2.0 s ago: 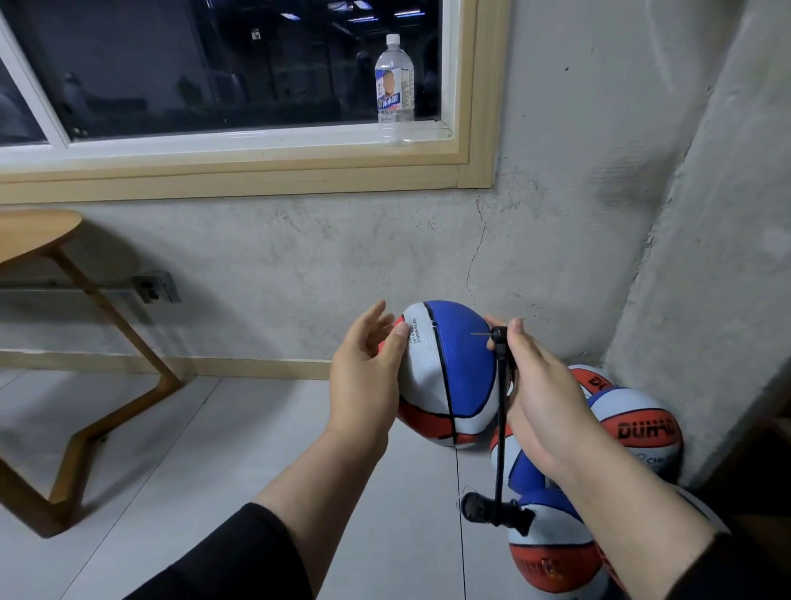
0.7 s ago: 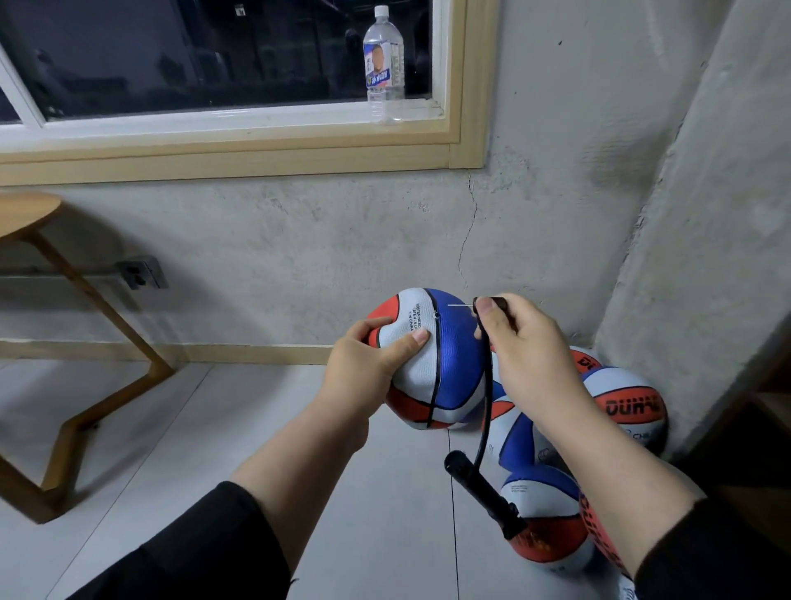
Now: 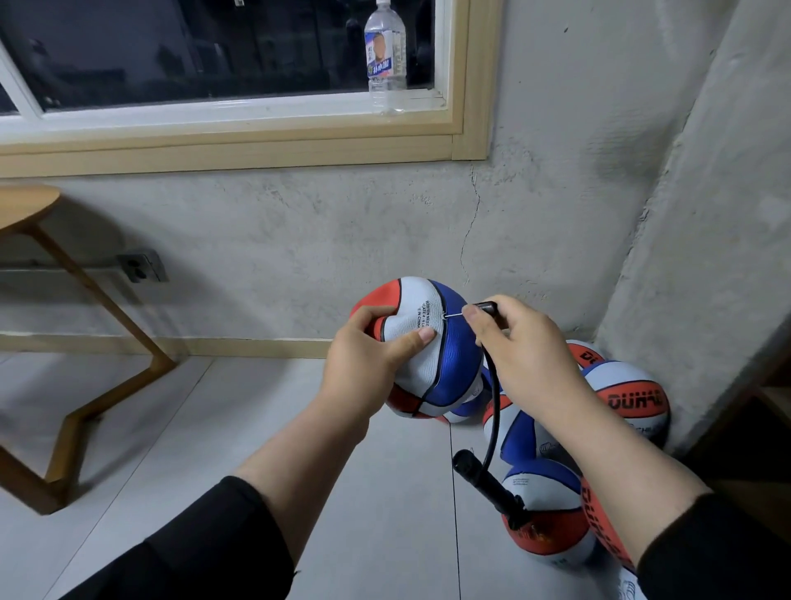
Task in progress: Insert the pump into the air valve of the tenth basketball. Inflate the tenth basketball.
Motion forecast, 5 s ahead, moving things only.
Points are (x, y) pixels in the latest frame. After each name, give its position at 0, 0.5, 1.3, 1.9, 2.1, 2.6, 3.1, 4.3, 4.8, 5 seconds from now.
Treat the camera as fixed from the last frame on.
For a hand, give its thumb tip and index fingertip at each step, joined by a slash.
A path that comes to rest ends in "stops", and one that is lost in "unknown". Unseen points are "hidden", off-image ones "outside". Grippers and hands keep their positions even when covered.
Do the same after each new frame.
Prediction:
small red, white and blue basketball: (417, 346) (427, 337) (421, 366) (437, 387) (423, 373) (328, 365) (293, 400) (346, 489) stops
black hand pump with hose: (491, 487) (521, 488) (483, 503) (544, 522) (513, 511) (441, 429) (402, 496) (426, 520) (423, 531) (421, 531)
left hand: (435, 326)/(401, 305) (446, 323)/(421, 304) (419, 332)/(410, 316) (429, 344)/(426, 327) (405, 338)/(401, 323) (295, 334)/(289, 328) (247, 379)/(245, 372) (394, 479)/(417, 506) (406, 485)/(407, 499) (404, 490)/(404, 500)
right hand: (469, 305)/(474, 329) (465, 313)/(478, 334) (456, 336)/(453, 345) (453, 349)/(456, 357) (464, 343)/(464, 334) (416, 445)/(438, 430) (397, 514)/(404, 495) (423, 536)/(418, 521) (479, 534)/(461, 560) (491, 527)/(461, 556)

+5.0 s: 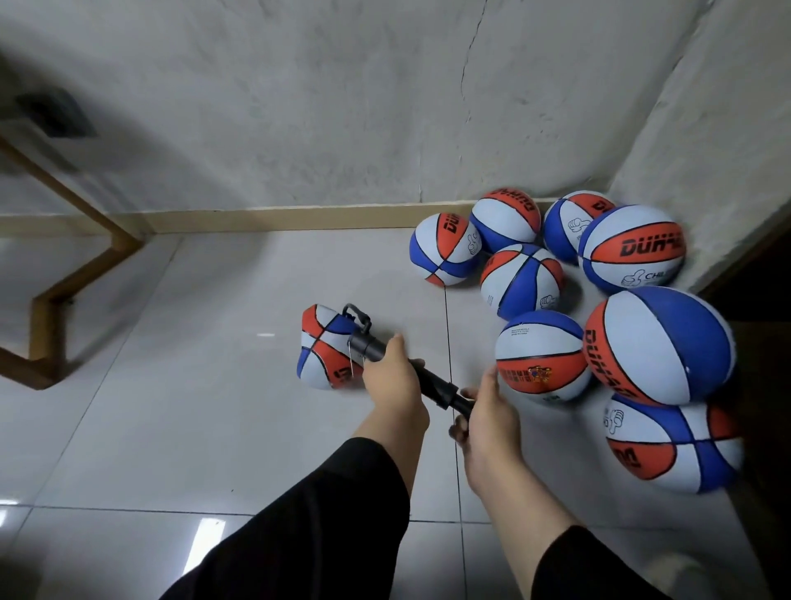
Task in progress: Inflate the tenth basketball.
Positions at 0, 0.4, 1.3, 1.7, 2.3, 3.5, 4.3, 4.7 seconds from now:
black hand pump with hose: (418, 376) (405, 362) (410, 345) (409, 347) (406, 346) (407, 340) (418, 335) (408, 338)
left hand: (399, 340)/(399, 351) (399, 332)/(401, 341) (401, 324)/(405, 329) (396, 324)/(401, 331) (388, 315)/(394, 322) (381, 307)/(385, 312) (406, 312)/(408, 316) (376, 298)/(384, 308)
right hand: (491, 368)/(459, 395) (465, 358)/(448, 390) (473, 339)/(452, 372) (479, 344)/(456, 380) (473, 336)/(452, 377) (480, 335)/(460, 377) (475, 328)/(461, 371) (496, 336)/(471, 374)

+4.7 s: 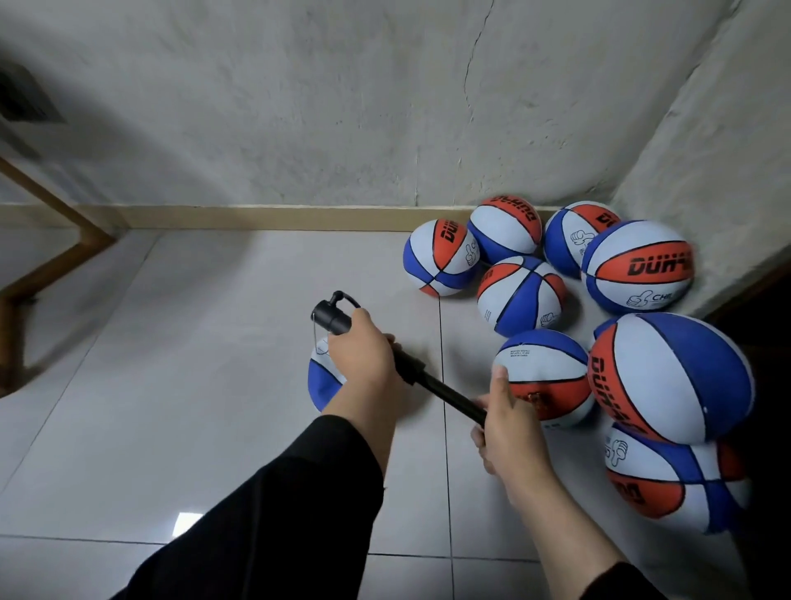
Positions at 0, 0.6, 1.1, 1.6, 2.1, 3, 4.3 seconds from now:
black hand pump with hose: (402, 362) (414, 357) (411, 358) (406, 363) (411, 368) (411, 352) (416, 353)
left hand: (367, 318)/(376, 327) (393, 322)/(396, 327) (403, 334)/(407, 338) (386, 327)/(391, 333) (395, 340)/(403, 344) (395, 320)/(401, 325) (409, 325)/(408, 325)
right hand: (499, 364)/(470, 404) (478, 352)/(455, 397) (480, 352)/(459, 394) (490, 358)/(451, 386) (484, 346)/(449, 376) (478, 343)/(453, 387) (486, 346)/(455, 391)

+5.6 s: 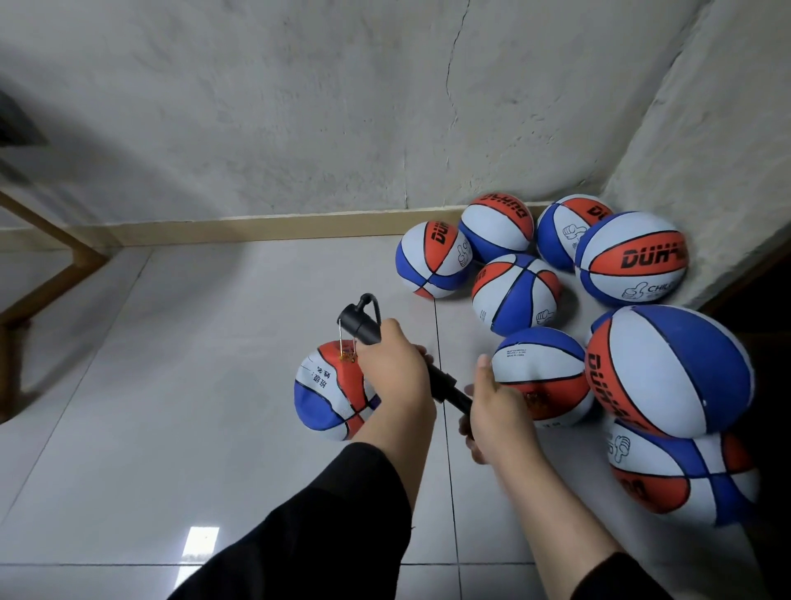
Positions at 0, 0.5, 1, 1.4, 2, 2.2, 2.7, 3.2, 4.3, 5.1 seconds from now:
left hand: (391, 329)/(394, 331) (367, 324)/(371, 326) (398, 323)/(398, 324) (383, 326)/(386, 327) (374, 324)/(377, 327) (406, 334)/(408, 336) (365, 321)/(368, 322) (393, 326)/(395, 331) (387, 327)/(391, 331) (407, 334)/(409, 336)
right hand: (484, 356)/(459, 401) (506, 370)/(476, 403) (481, 347)/(449, 387) (493, 365)/(464, 397) (503, 369)/(475, 405) (494, 356)/(464, 401) (501, 371)/(475, 410) (481, 355)/(453, 399) (484, 356)/(464, 407) (475, 360)/(462, 404)

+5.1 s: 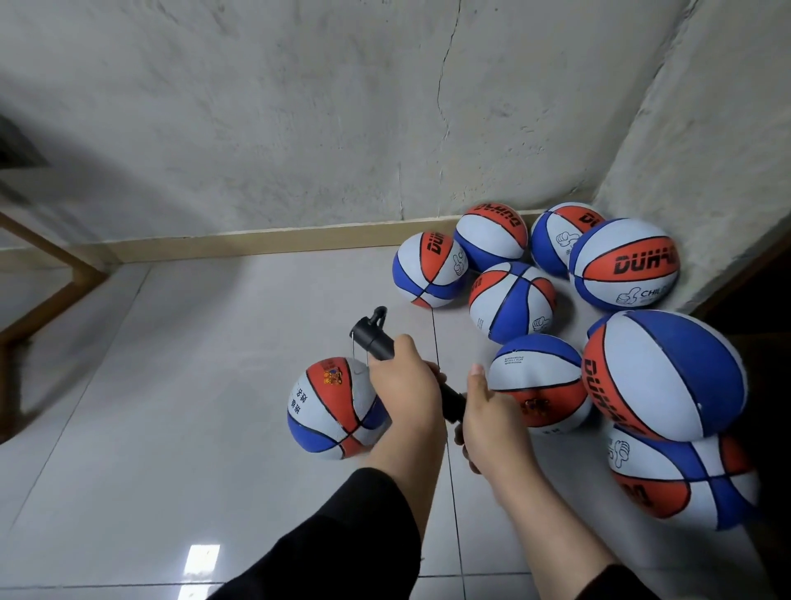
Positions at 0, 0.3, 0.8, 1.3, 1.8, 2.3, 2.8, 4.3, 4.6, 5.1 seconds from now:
black hand pump with hose: (414, 374) (408, 375) (412, 372) (408, 375) (403, 370) (411, 370) (409, 370) (388, 369) (399, 373) (387, 364)
left hand: (404, 345)/(406, 347) (376, 329)/(380, 334) (403, 345)/(403, 346) (379, 329)/(382, 333) (368, 323)/(370, 327) (404, 341)/(404, 342) (377, 325)/(383, 332) (345, 319)/(349, 324) (389, 343)/(391, 343) (344, 310)/(348, 315)
right hand: (472, 369)/(461, 413) (479, 370)/(460, 419) (472, 366)/(452, 417) (482, 375)/(464, 423) (475, 363)/(461, 417) (472, 361)/(455, 410) (480, 368)/(462, 423) (477, 373)/(462, 424) (461, 365)/(437, 411) (471, 373)/(455, 415)

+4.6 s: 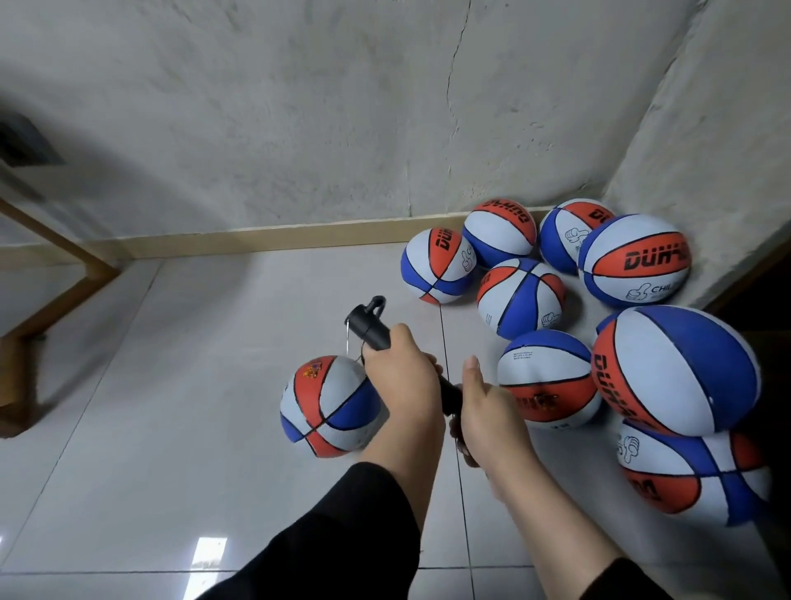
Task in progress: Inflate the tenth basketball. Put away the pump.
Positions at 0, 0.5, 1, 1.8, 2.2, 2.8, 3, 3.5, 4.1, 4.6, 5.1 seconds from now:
small red, white and blue basketball: (330, 406) (330, 406) (330, 406) (330, 406) (330, 406) (364, 294) (374, 293) (334, 304) (313, 312) (326, 317) (390, 313)
black hand pump with hose: (410, 366) (398, 357) (409, 362) (407, 355) (380, 350) (435, 315) (447, 315) (435, 328) (396, 336) (426, 329) (488, 328)
left hand: (400, 336)/(402, 337) (356, 303)/(359, 309) (381, 318)/(383, 322) (395, 321)/(395, 324) (379, 292)/(385, 312) (382, 326)/(376, 293) (399, 331)/(399, 296) (365, 322)/(338, 302) (360, 356)/(327, 306) (371, 356)/(337, 307) (408, 341)/(391, 313)
right hand: (472, 358)/(448, 404) (482, 366)/(465, 408) (474, 352)/(449, 388) (459, 351)/(430, 398) (395, 357)/(393, 369) (428, 326)/(425, 322) (437, 328)/(435, 326) (409, 328)/(419, 337) (366, 346)/(373, 350) (401, 346)/(405, 344) (457, 329)/(461, 336)

